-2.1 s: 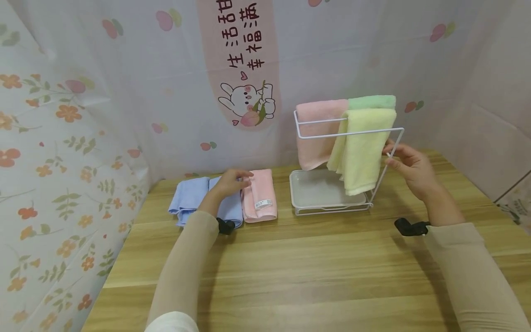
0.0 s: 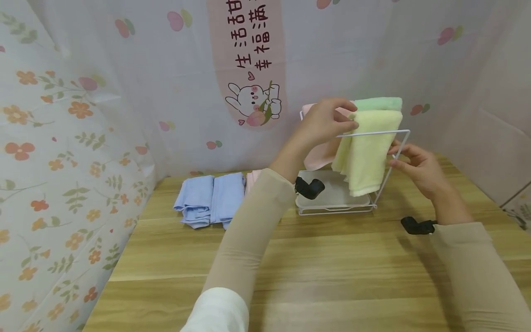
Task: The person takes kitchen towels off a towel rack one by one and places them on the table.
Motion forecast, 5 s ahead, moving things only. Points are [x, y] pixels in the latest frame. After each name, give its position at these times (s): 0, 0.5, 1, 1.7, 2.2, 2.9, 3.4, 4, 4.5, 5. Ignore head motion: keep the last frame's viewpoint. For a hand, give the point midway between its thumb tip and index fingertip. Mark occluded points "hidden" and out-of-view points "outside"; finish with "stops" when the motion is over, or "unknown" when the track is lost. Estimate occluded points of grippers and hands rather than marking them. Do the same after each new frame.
yellow towel: [368, 150] [369, 151] [369, 150] [364, 140] [365, 136] [365, 127] [357, 119] [328, 113] [312, 101] [289, 93]
left hand: [362, 118] [374, 116] [375, 117] [372, 107] [369, 103] [363, 97] [347, 98] [306, 101] [281, 98] [257, 94]

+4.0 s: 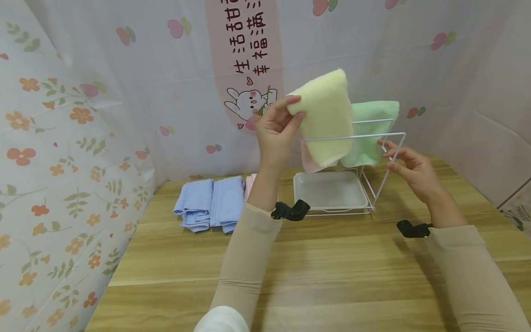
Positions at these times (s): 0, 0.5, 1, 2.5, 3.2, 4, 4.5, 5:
yellow towel: [325, 117] [310, 105] [286, 98] [228, 172] [201, 212] [186, 256] stops
left hand: [303, 106] [278, 103] [255, 99] [213, 143] [188, 184] [181, 222] [185, 224] [185, 231]

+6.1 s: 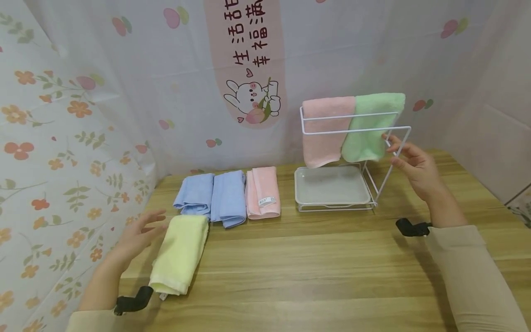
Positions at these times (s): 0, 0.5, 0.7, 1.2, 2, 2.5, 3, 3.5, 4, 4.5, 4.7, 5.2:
plain pink towel: [326, 131] [326, 131] [326, 131] [326, 131] [326, 131] [326, 132] [327, 132] [327, 131] [325, 127] [324, 112] [320, 98] [315, 87]
left hand: [168, 219] [186, 194] [197, 182] [246, 151] [295, 110] [312, 104] [318, 104] [322, 103] [321, 98] [310, 82] [305, 76] [300, 74]

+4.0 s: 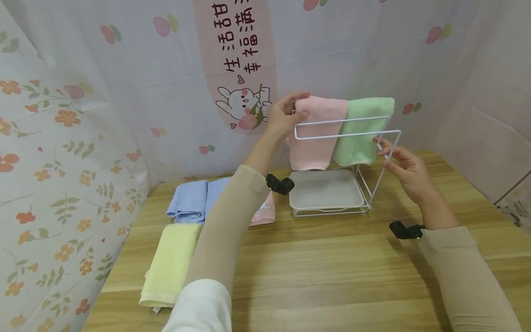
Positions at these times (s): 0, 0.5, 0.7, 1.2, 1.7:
plain pink towel: [317, 132] [315, 117] [311, 103] [305, 92] [288, 82]
left hand: [312, 103] [300, 88] [295, 82] [290, 80] [268, 75]

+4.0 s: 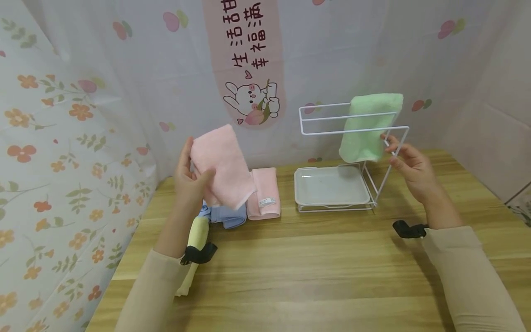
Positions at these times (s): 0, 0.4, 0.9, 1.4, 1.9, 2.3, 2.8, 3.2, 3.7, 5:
plain pink towel: [222, 166] [224, 192] [224, 223] [222, 252] [224, 259] [223, 261] [212, 251] stops
left hand: [204, 153] [207, 178] [212, 203] [216, 226] [220, 232] [216, 237] [210, 222] [229, 198] [262, 150] [345, 99]

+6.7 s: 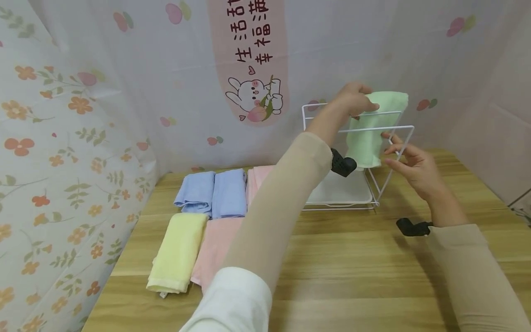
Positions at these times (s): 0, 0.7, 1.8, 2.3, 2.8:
green towel: [374, 126] [374, 119] [382, 98] [364, 91] [327, 86]
left hand: [381, 97] [375, 94] [381, 77] [358, 72] [317, 70]

